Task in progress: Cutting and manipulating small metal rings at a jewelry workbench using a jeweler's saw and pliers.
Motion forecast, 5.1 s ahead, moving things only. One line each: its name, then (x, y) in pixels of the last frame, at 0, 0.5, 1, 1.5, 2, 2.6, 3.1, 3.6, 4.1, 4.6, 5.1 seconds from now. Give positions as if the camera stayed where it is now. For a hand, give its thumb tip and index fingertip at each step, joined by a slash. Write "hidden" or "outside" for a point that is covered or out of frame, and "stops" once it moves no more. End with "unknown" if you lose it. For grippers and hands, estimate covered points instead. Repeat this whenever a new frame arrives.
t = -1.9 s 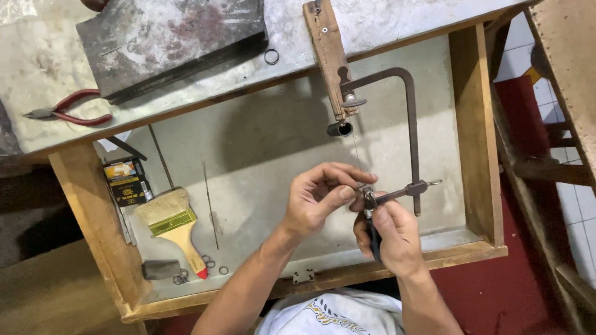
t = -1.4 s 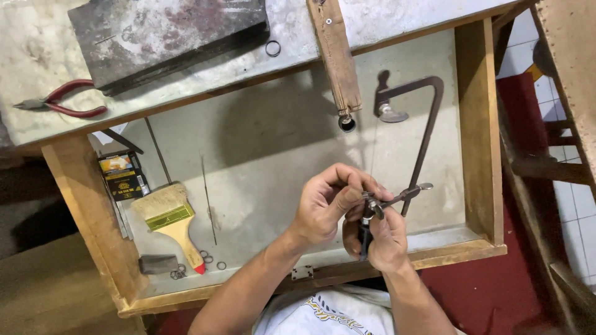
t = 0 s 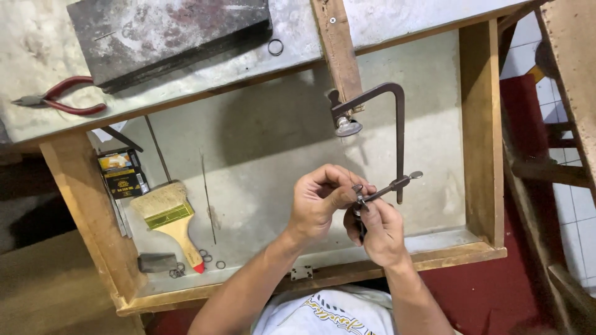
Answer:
jeweler's saw with black handle: (400, 135) (412, 151) (446, 166) (438, 165) stops
small metal ring: (276, 47) (276, 47) (276, 47) (276, 47) (308, 109) (347, 185) (345, 195) (350, 202) (351, 204) (359, 210) (359, 202)
small metal ring: (358, 189) (360, 189) (334, 181) (345, 180) (316, 168) (337, 189) (341, 196) (347, 202) (349, 204) (356, 211) (356, 202)
left hand: (355, 191)/(349, 193) (357, 197)/(357, 191) (332, 189)/(331, 185) (342, 186)/(343, 180) (313, 177)/(315, 172) (339, 203)/(337, 194) (341, 207)/(338, 200) (345, 211)/(343, 204) (346, 211)/(346, 206) (351, 219)/(352, 212) (355, 215)/(353, 203)
right hand: (370, 206)/(353, 225) (376, 212)/(361, 231) (438, 231)/(454, 223) (384, 128)/(385, 114) (294, 59)/(293, 71) (350, 196)/(364, 180) (343, 201)/(352, 175) (349, 190)/(348, 187) (346, 194)/(350, 188) (348, 201)/(357, 192) (354, 193)/(358, 187)

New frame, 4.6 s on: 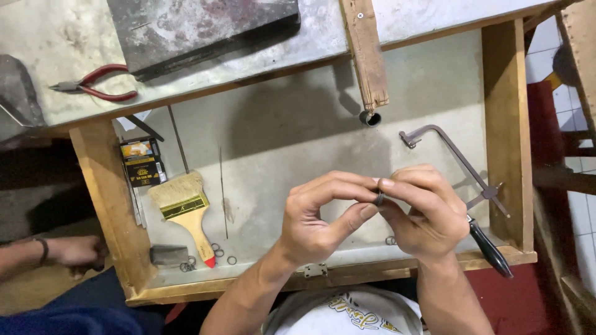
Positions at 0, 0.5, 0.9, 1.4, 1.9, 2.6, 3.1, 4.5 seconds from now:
small metal ring: (380, 198) (380, 191) (379, 186) (376, 187) (375, 188) (370, 178) (375, 190) (414, 175)
small metal ring: (378, 198) (378, 191) (377, 187) (374, 187) (373, 189) (368, 179) (373, 190) (410, 214)
left hand: (374, 206)/(375, 198) (378, 201)/(377, 190) (374, 193)/(376, 184) (373, 194)/(375, 186) (371, 196)/(375, 190) (369, 185)/(369, 178) (374, 195)/(373, 191) (395, 209)/(393, 192)
right hand: (369, 189)/(380, 180) (374, 183)/(380, 176) (372, 181)/(377, 172) (371, 180)/(375, 173) (371, 181)/(373, 175) (368, 176)/(371, 165) (372, 182)/(373, 178) (409, 179)/(416, 164)

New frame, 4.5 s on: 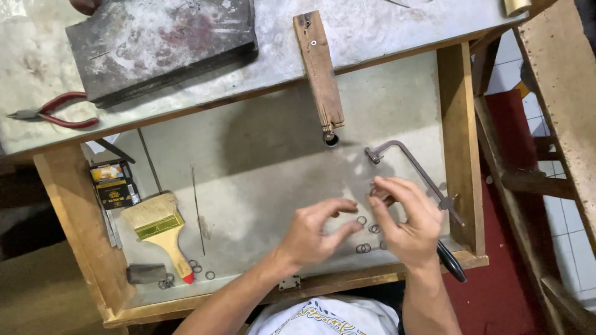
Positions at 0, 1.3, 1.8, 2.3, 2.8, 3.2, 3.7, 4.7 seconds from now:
dark wire coil tube: (331, 140) (324, 193) (336, 196) (337, 198) stops
small metal ring: (375, 191) (307, 185) (310, 190) (309, 193) hidden hidden hidden hidden
left hand: (360, 224)/(358, 207) (308, 193)/(306, 185) (311, 198)/(311, 193) (314, 200)/(310, 194) (313, 208)/(309, 199) stops
right hand: (371, 194)/(376, 181) (329, 200)/(326, 177) (327, 204)/(332, 185) (324, 206)/(331, 189) (325, 209)/(333, 193) stops

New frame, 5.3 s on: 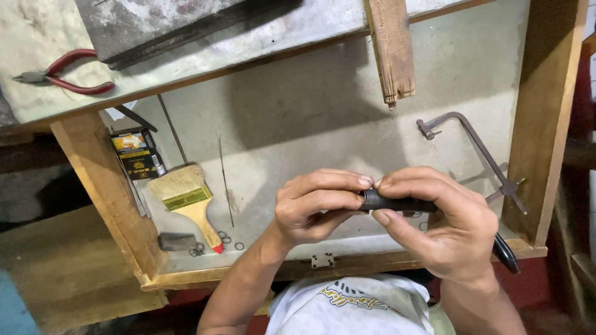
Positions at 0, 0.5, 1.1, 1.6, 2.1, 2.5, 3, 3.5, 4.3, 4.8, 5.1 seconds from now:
dark wire coil tube: (398, 202) (396, 193) (393, 179) (372, 189) (376, 195) (387, 207) (394, 215) (397, 220) (402, 224) stops
thin metal needle file: hidden hidden hidden hidden outside (530, 233) (511, 233) (511, 236) (506, 238) stops
left hand: (360, 206)/(361, 201) (363, 199)/(361, 191) (365, 181)/(364, 177) (353, 183)/(354, 182) (355, 185)/(355, 180) (369, 195)/(369, 189) (376, 201)/(374, 199) (380, 206)/(381, 202) (386, 213)/(385, 207) stops
right hand: (375, 208)/(387, 190) (378, 200)/(386, 181) (381, 185)/(387, 164) unknown

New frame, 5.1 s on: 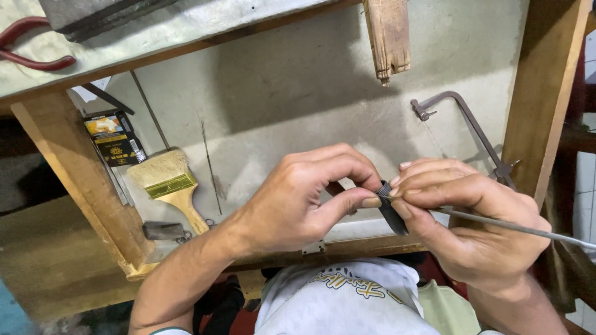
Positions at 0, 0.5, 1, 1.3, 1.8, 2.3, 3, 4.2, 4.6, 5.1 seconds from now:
dark wire coil tube: (392, 208) (391, 210) (388, 211) (395, 206) (396, 212) (398, 215) (392, 246) (394, 200) stops
thin metal needle file: (500, 223) (503, 221) (502, 226) (523, 252) (452, 253) (451, 255) (429, 274) (462, 246) stops
left hand: (377, 197)/(374, 191) (375, 197)/(374, 190) (374, 193)/(371, 190) (374, 191)/(374, 188) (370, 196)/(369, 194) (369, 199)/(370, 194) (357, 222)/(365, 217) (369, 192)/(366, 186) stops
right hand: (394, 204)/(414, 199) (394, 204)/(411, 197) (395, 204)/(405, 197) (475, 213)/(447, 186) (384, 219)/(405, 196) (383, 220)/(404, 199) (370, 244)/(392, 230) (384, 207)/(400, 188) stops

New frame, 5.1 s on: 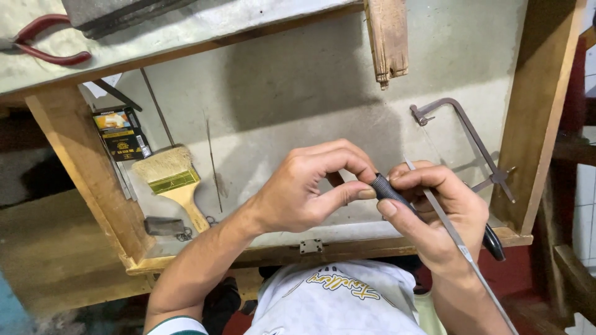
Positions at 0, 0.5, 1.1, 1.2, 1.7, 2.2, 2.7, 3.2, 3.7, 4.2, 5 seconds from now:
dark wire coil tube: (393, 197) (417, 184) (424, 188) (424, 192) (378, 180) (339, 144) (362, 112) (368, 76) (368, 73) (373, 96) (368, 68)
thin metal needle file: (459, 244) (486, 242) (501, 250) (496, 249) (547, 213) hidden hidden hidden hidden hidden hidden
left hand: (372, 189)/(368, 182) outside (388, 177)/(391, 157) (391, 190)/(394, 165) (357, 190)/(371, 159) (337, 165)/(356, 137) (364, 134)/(379, 100) (374, 97)/(384, 75) (379, 100)/(384, 71) (381, 122)/(386, 91) (379, 87)/(383, 71)
right hand: (384, 204)/(399, 187) (409, 193)/(421, 175) (413, 194)/(427, 176) (411, 196)/(424, 178) (417, 155)/(400, 135) unknown

